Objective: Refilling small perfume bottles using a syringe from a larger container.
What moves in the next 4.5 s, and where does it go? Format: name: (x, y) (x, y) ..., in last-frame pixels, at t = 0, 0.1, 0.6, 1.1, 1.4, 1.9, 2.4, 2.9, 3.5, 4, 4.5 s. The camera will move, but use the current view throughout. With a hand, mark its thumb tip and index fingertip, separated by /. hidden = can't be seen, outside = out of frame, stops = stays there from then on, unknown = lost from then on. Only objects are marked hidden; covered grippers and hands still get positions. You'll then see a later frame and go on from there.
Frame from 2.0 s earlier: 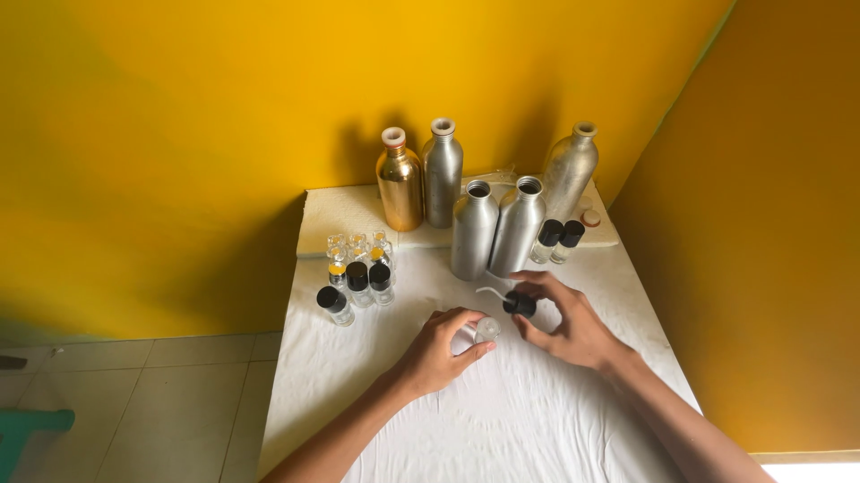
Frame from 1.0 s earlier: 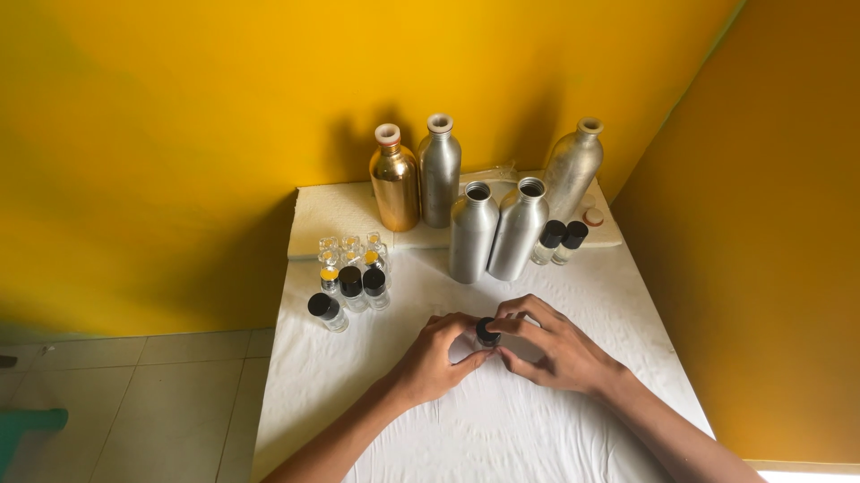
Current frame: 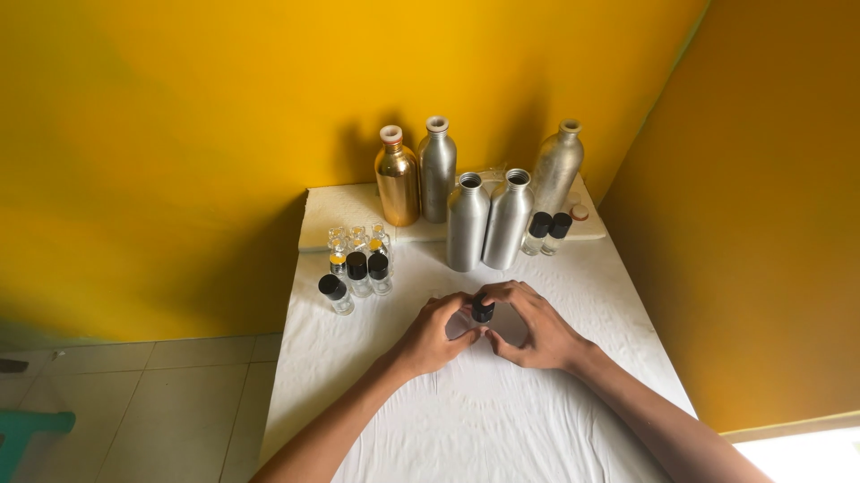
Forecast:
small clear glass perfume bottle: (477, 322) (478, 323) (477, 322) (476, 317) (474, 312) (478, 321) (483, 324) (558, 266) (573, 245) stops
black spray cap with dip tube: (482, 310) (483, 310) (482, 307) (480, 296) (479, 295) (482, 303) (488, 311) (565, 248) (583, 227) stops
small clear glass perfume bottle: (341, 303) (341, 303) (341, 303) (341, 303) (341, 303) (341, 303) (341, 303) (341, 303) (341, 303) (338, 309) (387, 332)
black spray cap with dip tube: (332, 287) (332, 287) (332, 287) (332, 287) (332, 287) (332, 287) (332, 287) (332, 287) (332, 287) (332, 290) (386, 313)
left hand: (483, 333)/(480, 312) (480, 332)/(480, 312) (482, 333)/(481, 314) (482, 336)/(479, 313) (483, 335)/(479, 316) (487, 336)/(476, 317) (489, 341)/(476, 319) (452, 301)/(444, 280) (356, 315)/(293, 274) (349, 300)/(320, 301) (395, 327)/(374, 310)
right hand: (487, 333)/(482, 302) (491, 335)/(487, 304) (488, 336)/(482, 304) (490, 330)/(480, 308) (486, 335)/(482, 312) (480, 328)/(485, 308) (473, 335)/(489, 306) (550, 264)/(566, 251) (569, 252)/(589, 234) (567, 257)/(583, 244) (483, 339)/(477, 314)

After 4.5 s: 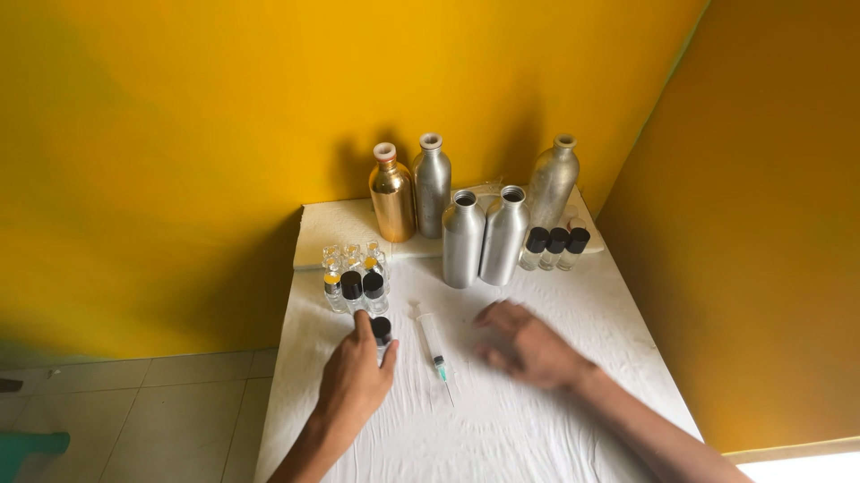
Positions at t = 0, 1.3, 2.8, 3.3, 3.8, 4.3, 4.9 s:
small clear glass perfume bottle: (383, 349) (462, 313) (448, 310) (447, 305) (450, 301) stops
black spray cap with dip tube: (382, 330) (505, 287) (483, 290) stops
clear syringe with green needle hub: (433, 341) (433, 341) (529, 324) (530, 292) (574, 120) (519, 150) (526, 152)
left hand: (391, 344)/(369, 326) (479, 321)/(474, 303) (464, 309)/(462, 300) (460, 304)/(464, 295) stops
right hand: (481, 354)/(474, 328) (495, 300)/(497, 275) (509, 289)/(497, 309) (511, 255)/(496, 280) (601, 95)/(569, 98) (537, 126)/(508, 128) (538, 130)/(516, 113)

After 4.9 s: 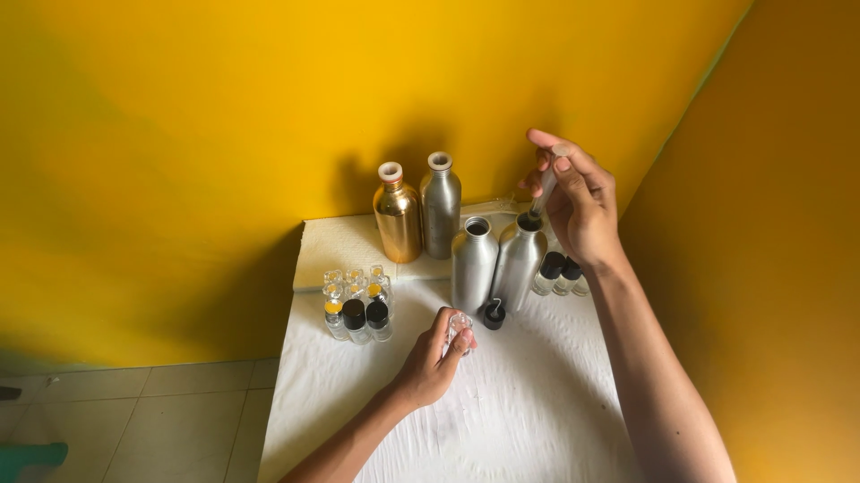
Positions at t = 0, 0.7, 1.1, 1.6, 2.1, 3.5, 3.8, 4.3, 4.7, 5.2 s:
small clear glass perfume bottle: (458, 330) (458, 331) (459, 331) (458, 332) (462, 354) (466, 351) (469, 352) (469, 354) stops
clear syringe with green needle hub: (546, 185) (548, 189) (550, 191) (552, 188) (553, 187) (549, 184) (547, 185) (560, 183) (624, 186) (513, 267)
left hand: (467, 334)/(468, 328) (468, 335)/(469, 328) (470, 337)/(470, 331) (469, 339)/(471, 328) (466, 340)/(479, 348) (473, 339)/(485, 349) (476, 341)/(488, 350) (470, 340)/(483, 351) (466, 337)/(486, 345) (466, 338)/(482, 358)
right hand: (558, 160)/(534, 139) (564, 156)/(536, 149) (567, 156)/(540, 153) (570, 156)/(546, 162) (576, 154)/(549, 151) (566, 155)/(542, 162) (563, 156)/(543, 162) (574, 172)/(552, 164) (665, 166)/(641, 130) (540, 232)/(501, 252)

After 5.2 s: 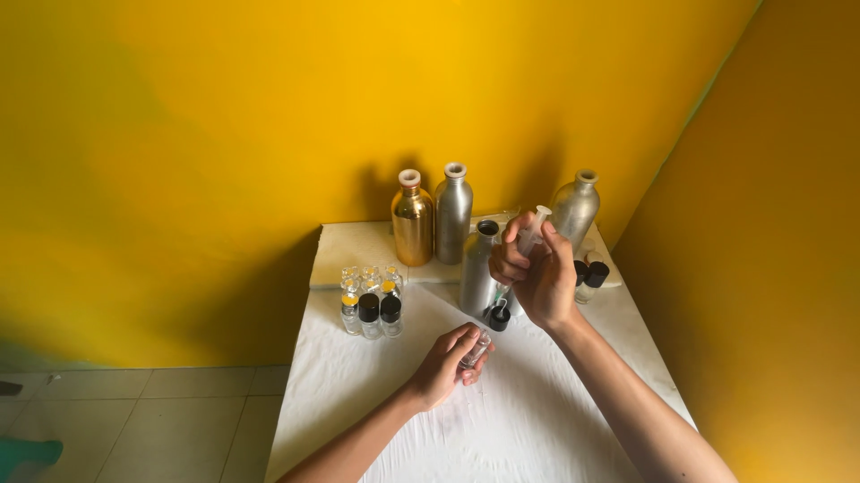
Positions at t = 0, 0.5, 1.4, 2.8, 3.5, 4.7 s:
small clear glass perfume bottle: (474, 350) (474, 338) (492, 351) stops
clear syringe with green needle hub: (525, 247) (497, 280) (545, 290) (542, 292) (537, 290) (542, 285)
left hand: (476, 330)/(489, 350) (470, 323)/(485, 325) (492, 345)/(496, 352) (494, 342)/(512, 356) (495, 341)/(508, 356) (488, 334)/(507, 355)
right hand: (548, 225)/(513, 242) (527, 243)/(484, 277) (583, 255)/(562, 297) (565, 259)/(559, 296) (557, 269)/(543, 301) (578, 255)/(553, 297)

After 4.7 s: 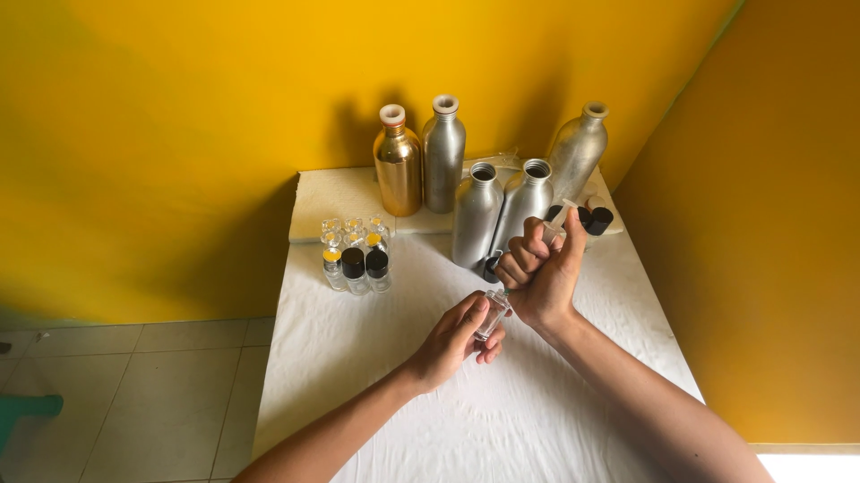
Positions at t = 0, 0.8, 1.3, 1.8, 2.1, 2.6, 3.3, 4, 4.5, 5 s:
right hand: (581, 208)/(552, 255) (578, 211)/(552, 260) (588, 207)/(563, 258) (579, 212)/(564, 255) (569, 212)/(559, 253) (556, 226)/(540, 265) (573, 221)/(543, 263) (578, 217)/(551, 263) (588, 210)/(556, 264) (570, 219)/(551, 264)

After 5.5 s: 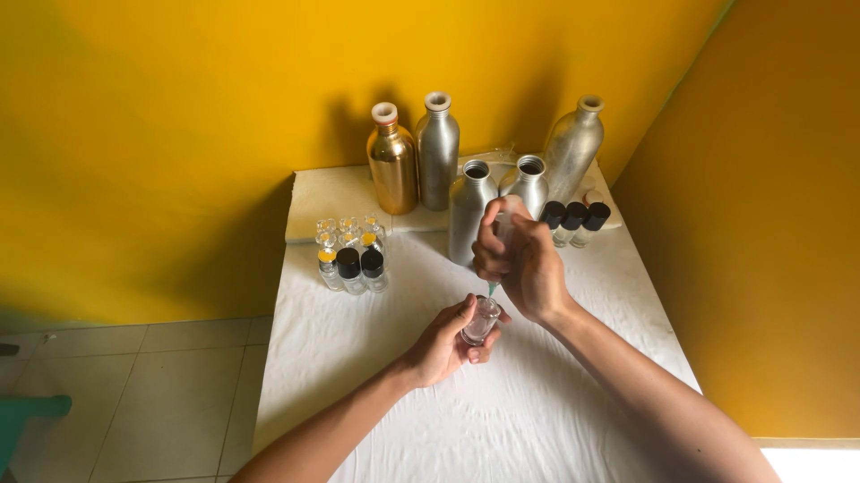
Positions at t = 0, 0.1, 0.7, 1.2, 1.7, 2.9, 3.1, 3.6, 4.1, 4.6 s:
clear syringe with green needle hub: (501, 239) (496, 246) (483, 248) (518, 221) (591, 124) (558, 125) stops
right hand: (517, 220)/(490, 216) (507, 229)/(481, 220) (499, 227)/(464, 204) (549, 190)/(517, 183) (624, 86)/(599, 85) (580, 95)/(563, 108) (578, 95)/(557, 110) (582, 93)/(559, 107) (580, 91)/(559, 104) (581, 88)/(558, 99)

